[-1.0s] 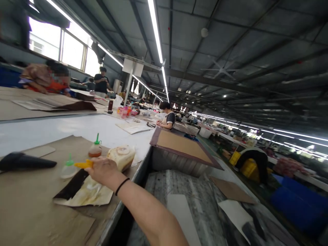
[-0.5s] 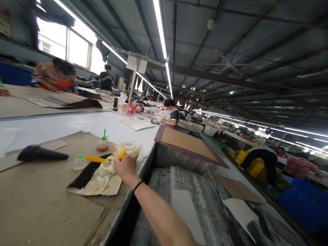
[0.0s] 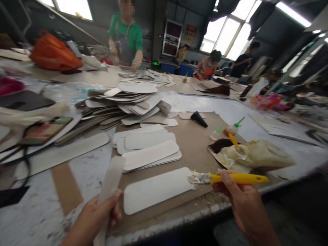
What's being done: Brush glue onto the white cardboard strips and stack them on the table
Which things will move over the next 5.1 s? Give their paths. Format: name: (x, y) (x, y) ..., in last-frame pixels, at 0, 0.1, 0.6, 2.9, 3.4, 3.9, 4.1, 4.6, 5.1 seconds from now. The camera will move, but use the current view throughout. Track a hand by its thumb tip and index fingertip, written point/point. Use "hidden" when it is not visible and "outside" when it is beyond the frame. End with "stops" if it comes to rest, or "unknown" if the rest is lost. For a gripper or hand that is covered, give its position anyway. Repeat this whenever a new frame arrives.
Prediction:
yellow-handled glue brush: (225, 179) (200, 183) (157, 188) (209, 192) (175, 202) (192, 197) (197, 202) (155, 188) (148, 180)
bunch of thin white strips: (109, 195) (104, 202) (107, 235) hidden (142, 199) (153, 216) (155, 233) outside (122, 244)
thin white strip: hidden hidden hidden hidden (164, 191) (178, 187) (180, 197) (168, 211) (158, 196)
left hand: (122, 192)/(120, 201) (121, 192)/(120, 197) (106, 220)/(119, 217) unknown
right hand: (221, 173)/(217, 173) (195, 178)/(194, 178) (148, 185)/(152, 186) (201, 185)/(194, 190) (154, 204)/(158, 203) (176, 187)/(172, 187) (185, 187)/(184, 190) (148, 201)/(154, 205) (142, 192)/(148, 193)

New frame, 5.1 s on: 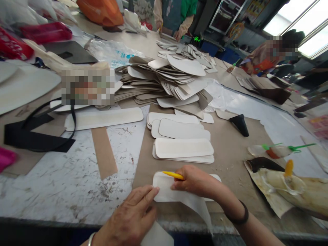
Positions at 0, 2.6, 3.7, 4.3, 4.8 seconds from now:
yellow-handled glue brush: (180, 177) (233, 191) (253, 217) (245, 208) (242, 201)
bunch of thin white strips: (156, 236) (160, 218) (129, 183) (135, 177) (136, 172)
rounded white cardboard panel: (186, 187) (186, 187) (183, 198) (183, 193) (181, 189)
thin white strip: (190, 199) (189, 191) (184, 198) (185, 193) (183, 189)
left hand: (147, 213)/(156, 212) (145, 200)/(160, 198) (150, 185)/(139, 188) (153, 179)/(134, 192) (151, 175)/(135, 189)
right hand: (173, 187)/(178, 189) (226, 186)/(224, 189) (233, 199)/(227, 204) (228, 192)/(223, 201) (226, 190)/(218, 196)

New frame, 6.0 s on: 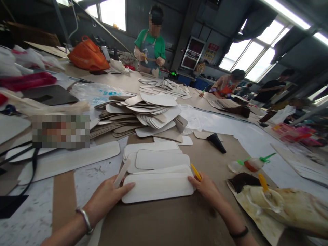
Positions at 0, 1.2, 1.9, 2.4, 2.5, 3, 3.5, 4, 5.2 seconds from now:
yellow-handled glue brush: (199, 177) (218, 220) (222, 238) (220, 240) (220, 240) (219, 242) (212, 235) (200, 229) (202, 210)
bunch of thin white strips: (119, 179) (108, 212) (106, 217) (111, 211) (105, 212) (114, 216) (115, 216) (115, 216) (120, 213)
rounded white cardboard panel: (158, 187) (159, 221) (161, 226) (161, 228) (161, 224) hidden hidden hidden hidden
stack of lined white cardboard panels: (164, 171) (162, 213) (163, 222) (163, 220) (161, 216) (163, 219) (163, 215) stops
left hand: (135, 181)/(129, 185) (118, 226)/(119, 199) (114, 231)/(118, 210) (117, 226)/(118, 200) (119, 222)/(122, 202) (122, 221)/(129, 210) unknown
right hand: (190, 176)/(197, 180) (206, 223)/(203, 216) (214, 232)/(206, 224) (214, 234)/(203, 224) (214, 235)/(203, 227) (215, 239)/(203, 227) (201, 235)/(198, 220) (193, 225)/(189, 220) (189, 213)/(190, 212)

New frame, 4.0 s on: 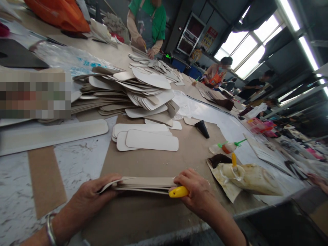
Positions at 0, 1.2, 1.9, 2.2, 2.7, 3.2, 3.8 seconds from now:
yellow-handled glue brush: (183, 192) (187, 179) (196, 172) (210, 178) (187, 166) (183, 142) (176, 131)
bunch of thin white strips: (107, 186) (112, 183) (112, 177) (115, 164) (117, 155) (104, 135) (115, 127)
rounded white cardboard panel: hidden hidden hidden (152, 177) (151, 169) (152, 162) (152, 162)
stack of lined white cardboard panels: (150, 185) (152, 185) (154, 182) (156, 172) (152, 172) (153, 165) (153, 165)
left hand: (117, 189)/(123, 181) (120, 188)/(124, 187) (126, 183)/(124, 178) (132, 169)/(130, 170) (133, 160)/(122, 169) (122, 133)/(112, 139) (127, 132)/(117, 129)
right hand: (178, 189)/(175, 187) (175, 182)/(177, 181) (188, 170)/(186, 172) (200, 172)/(202, 179) (181, 163)/(183, 168) (177, 145)/(179, 143) (170, 134)/(174, 132)

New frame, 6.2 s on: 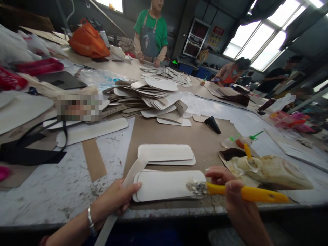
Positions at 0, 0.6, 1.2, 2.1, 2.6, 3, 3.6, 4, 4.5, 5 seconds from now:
yellow-handled glue brush: (233, 191) (171, 183) (213, 188) (170, 206) (209, 194) (194, 189) (215, 182) (174, 174) (181, 185) (190, 186)
bunch of thin white strips: (125, 188) (120, 189) (128, 182) (126, 184) (125, 186) (127, 183) (107, 184) (130, 187) (142, 193) outside
thin white strip: hidden hidden hidden hidden hidden hidden hidden (153, 164) (168, 166) (185, 210)
left hand: (143, 182)/(129, 197) (138, 186)/(132, 194) (139, 187)/(134, 195) unknown
right hand: (231, 181)/(207, 178) (157, 182)/(163, 180) (203, 182)/(204, 182) (159, 199)/(155, 196) (196, 187)/(196, 186) (184, 183)/(183, 184) (201, 173)/(195, 174) (155, 167)/(150, 174) (167, 171)/(165, 180) (176, 198)/(183, 203)

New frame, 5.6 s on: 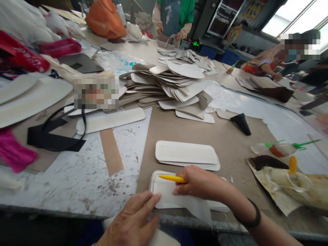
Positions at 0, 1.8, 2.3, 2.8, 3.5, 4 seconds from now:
yellow-handled glue brush: (178, 180) (225, 190) (234, 188) (260, 203) (266, 212) (254, 195)
bunch of thin white strips: (159, 238) hidden hidden hidden (128, 191) (135, 175)
rounded white cardboard panel: (189, 191) (189, 191) (189, 191) (189, 191) (189, 194) (187, 182)
thin white strip: (192, 204) (184, 195) (183, 195) (193, 193) (188, 192) (185, 181)
right hand: (176, 192)/(186, 194) (230, 190)/(224, 188) (237, 188)/(232, 186) (239, 190)/(236, 194) (243, 193)/(236, 200) (233, 181)/(232, 193)

